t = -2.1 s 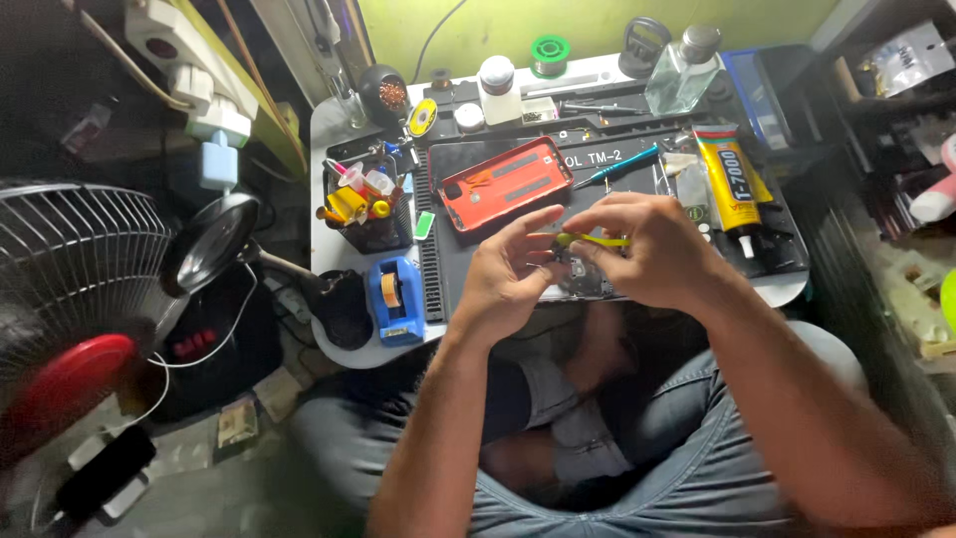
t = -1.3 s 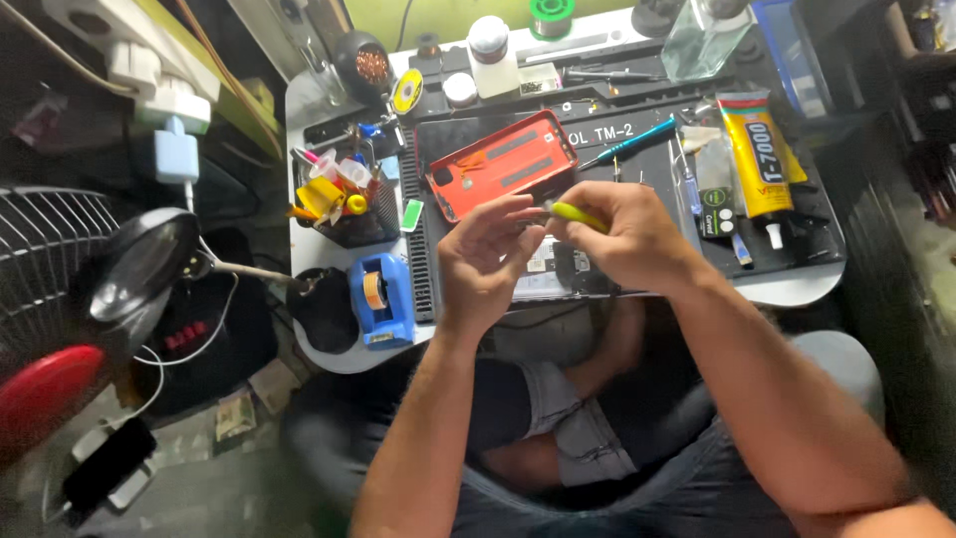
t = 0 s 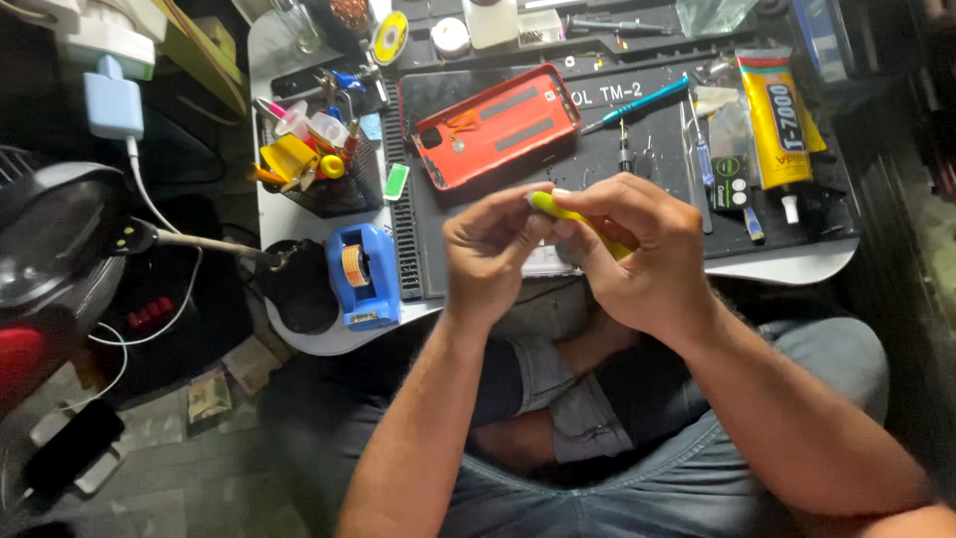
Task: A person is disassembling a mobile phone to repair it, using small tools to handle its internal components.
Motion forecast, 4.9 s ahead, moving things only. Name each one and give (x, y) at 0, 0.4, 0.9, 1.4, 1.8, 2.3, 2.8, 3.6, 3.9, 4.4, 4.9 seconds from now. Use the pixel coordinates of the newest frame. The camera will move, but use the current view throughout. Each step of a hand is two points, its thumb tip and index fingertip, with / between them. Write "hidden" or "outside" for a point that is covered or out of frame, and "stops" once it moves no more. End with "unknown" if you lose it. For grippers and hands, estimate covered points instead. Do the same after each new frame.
yellow toothbrush: (584, 224) (591, 231) (600, 226) (607, 221) (609, 223) (602, 212) (603, 213) (615, 214) (615, 207) (613, 205) (622, 194)
left hand: (549, 220)/(542, 187) (533, 215)/(525, 185) (531, 211)/(527, 188) (512, 209)/(512, 170) (513, 212)/(514, 175) (543, 226)/(527, 205) (533, 222)/(529, 200) (532, 222)/(519, 189) (526, 220)/(517, 186) (528, 223)/(519, 196) (536, 229)/(531, 205)
right hand: (559, 221)/(555, 205) (559, 222)/(555, 211) (572, 213)/(568, 210) (576, 217)/(576, 195) (572, 220)/(572, 191) (571, 214)/(567, 223) (568, 221)/(566, 224) (576, 206)/(573, 211) (581, 204)/(580, 211) (575, 205)/(575, 210) (577, 203)/(571, 191)

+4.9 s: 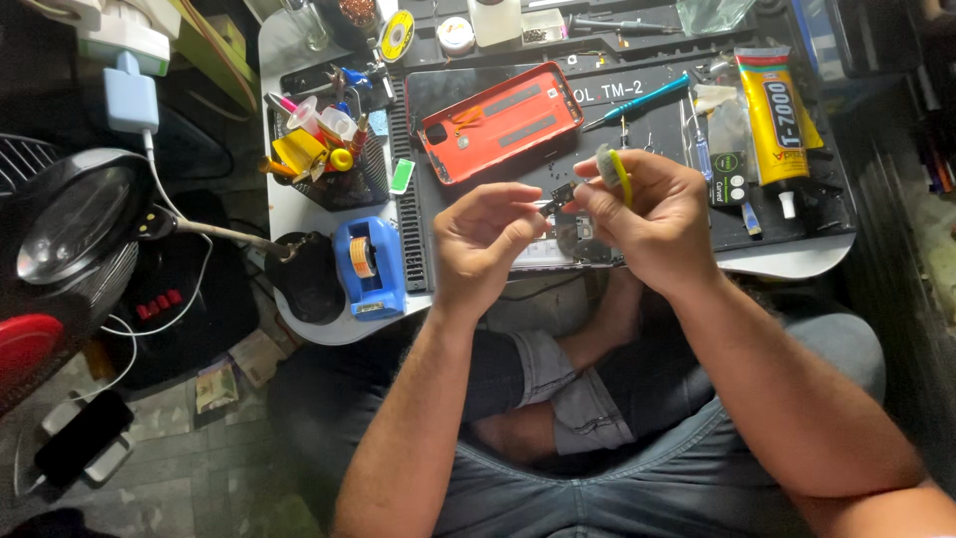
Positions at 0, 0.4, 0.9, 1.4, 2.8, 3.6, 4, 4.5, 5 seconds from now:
yellow toothbrush: (624, 184) (620, 187) (620, 193) (620, 200) (618, 196) (613, 184) (609, 192) stops
left hand: (540, 217)/(536, 193) (553, 225)/(549, 192) (561, 233)/(552, 194) (558, 234)/(551, 195) (557, 224)/(553, 187) (571, 238)/(551, 176) (564, 232)/(546, 177) (572, 233)/(550, 171) (555, 228)/(548, 188)
right hand: (580, 192)/(575, 180) (576, 197)/(577, 172) (568, 207)/(570, 181) (570, 201)/(572, 175) (570, 196)/(569, 170) (565, 209)/(567, 160) (561, 215)/(562, 167) (559, 217)/(559, 172) (557, 220)/(558, 178)

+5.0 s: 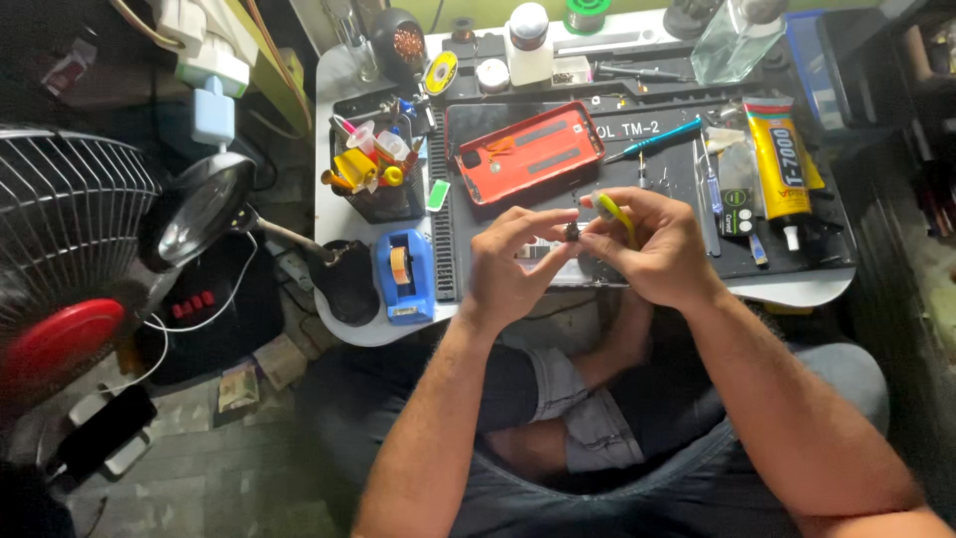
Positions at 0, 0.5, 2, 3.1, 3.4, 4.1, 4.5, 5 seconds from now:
yellow toothbrush: (624, 221) (626, 228) (618, 239) (643, 229) (639, 231) (630, 239) (624, 248) (627, 239)
left hand: (581, 247)/(577, 210) (574, 248)/(571, 222) (586, 255)/(572, 229) (580, 254)/(558, 228) (576, 257)/(551, 230) (580, 258)/(560, 227) stops

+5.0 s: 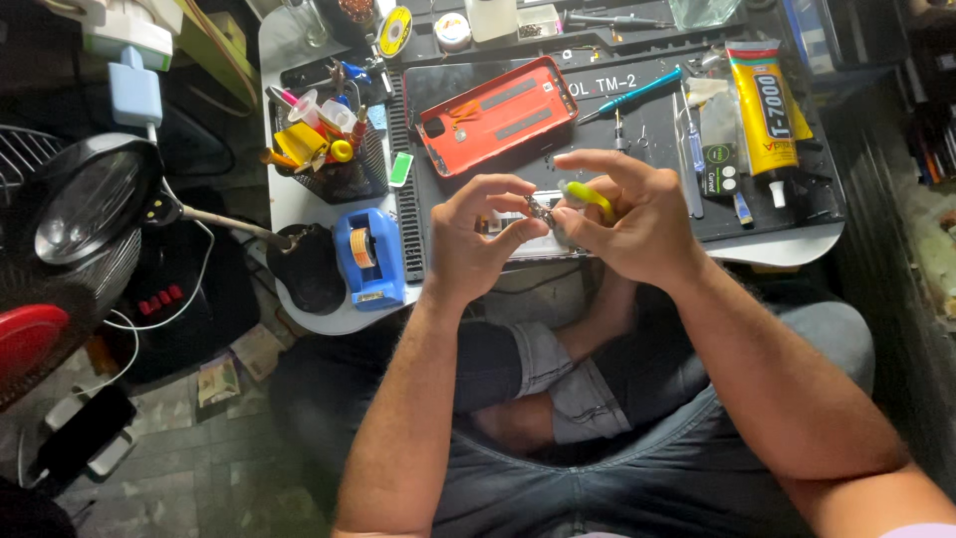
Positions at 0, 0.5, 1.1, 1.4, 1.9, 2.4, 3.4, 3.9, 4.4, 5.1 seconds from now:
yellow toothbrush: (602, 202) (603, 198) (604, 187) (607, 191) (608, 188) (606, 188) (603, 186) (604, 181) (606, 189) (564, 179)
small dark circuit board: (541, 212) (539, 211) (540, 213) (540, 211) (549, 213) (552, 214) (542, 215) (544, 203) (548, 199) (515, 182)
left hand: (550, 225)/(531, 191) (545, 225)/(525, 190) (551, 231)/(529, 201) (552, 225)/(538, 193) (553, 216)/(543, 210) (560, 218)/(556, 205) (556, 222)/(550, 199) (555, 225)/(551, 199) (549, 215)/(542, 184) (519, 202)/(502, 158)
right hand: (561, 216)/(555, 164) (566, 208)/(555, 158) (562, 216)/(559, 159) (560, 219)/(563, 158) (563, 214)/(558, 164) (562, 216)/(558, 168) (565, 208)/(558, 174) (559, 212)/(555, 177) (556, 202)/(559, 173) (529, 171)/(520, 153)

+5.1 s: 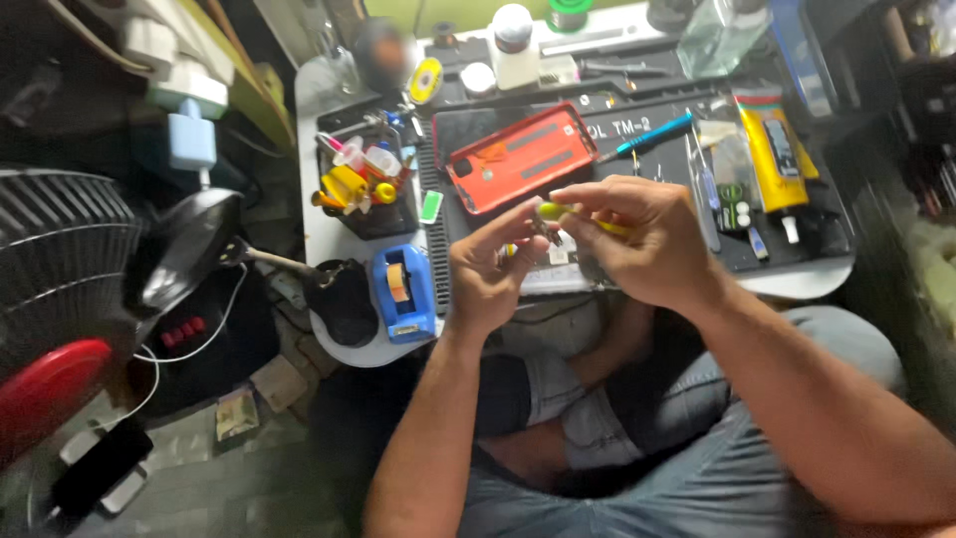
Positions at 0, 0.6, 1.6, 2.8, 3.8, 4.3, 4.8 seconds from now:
yellow toothbrush: (596, 224) (592, 229) (640, 222) (652, 236) (608, 251) (622, 236) (621, 249)
small dark circuit board: (544, 224) (538, 242) (585, 236) (576, 235) (565, 247) (576, 248) (573, 249)
left hand: (548, 243)/(532, 202) (563, 259)/(540, 217) (586, 244)/(586, 232) (591, 255)/(564, 197) (579, 268)/(564, 214) (587, 274)/(564, 212) (585, 269)/(571, 222)
right hand: (563, 217)/(555, 201) (565, 248)/(537, 217) (592, 230)/(593, 216) (628, 225)/(612, 206) (576, 251)/(569, 234) (592, 242)/(584, 227) (593, 253)/(581, 240)

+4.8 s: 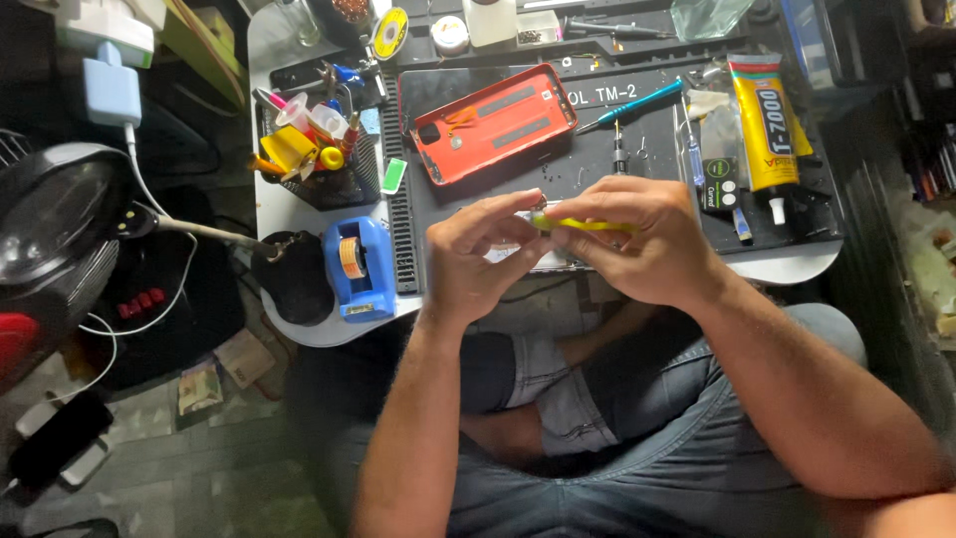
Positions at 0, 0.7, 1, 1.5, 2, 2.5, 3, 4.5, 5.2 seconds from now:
yellow toothbrush: (589, 226) (584, 233) (582, 237) (594, 219) (600, 223) (606, 205) stops
left hand: (551, 246)/(536, 194) (553, 254)/(536, 192) (555, 253)/(533, 192) (551, 249)/(531, 189) (548, 249)/(532, 193) (557, 253)/(535, 204) (535, 227)/(532, 216) (539, 229)/(536, 218) (541, 229)/(543, 213)

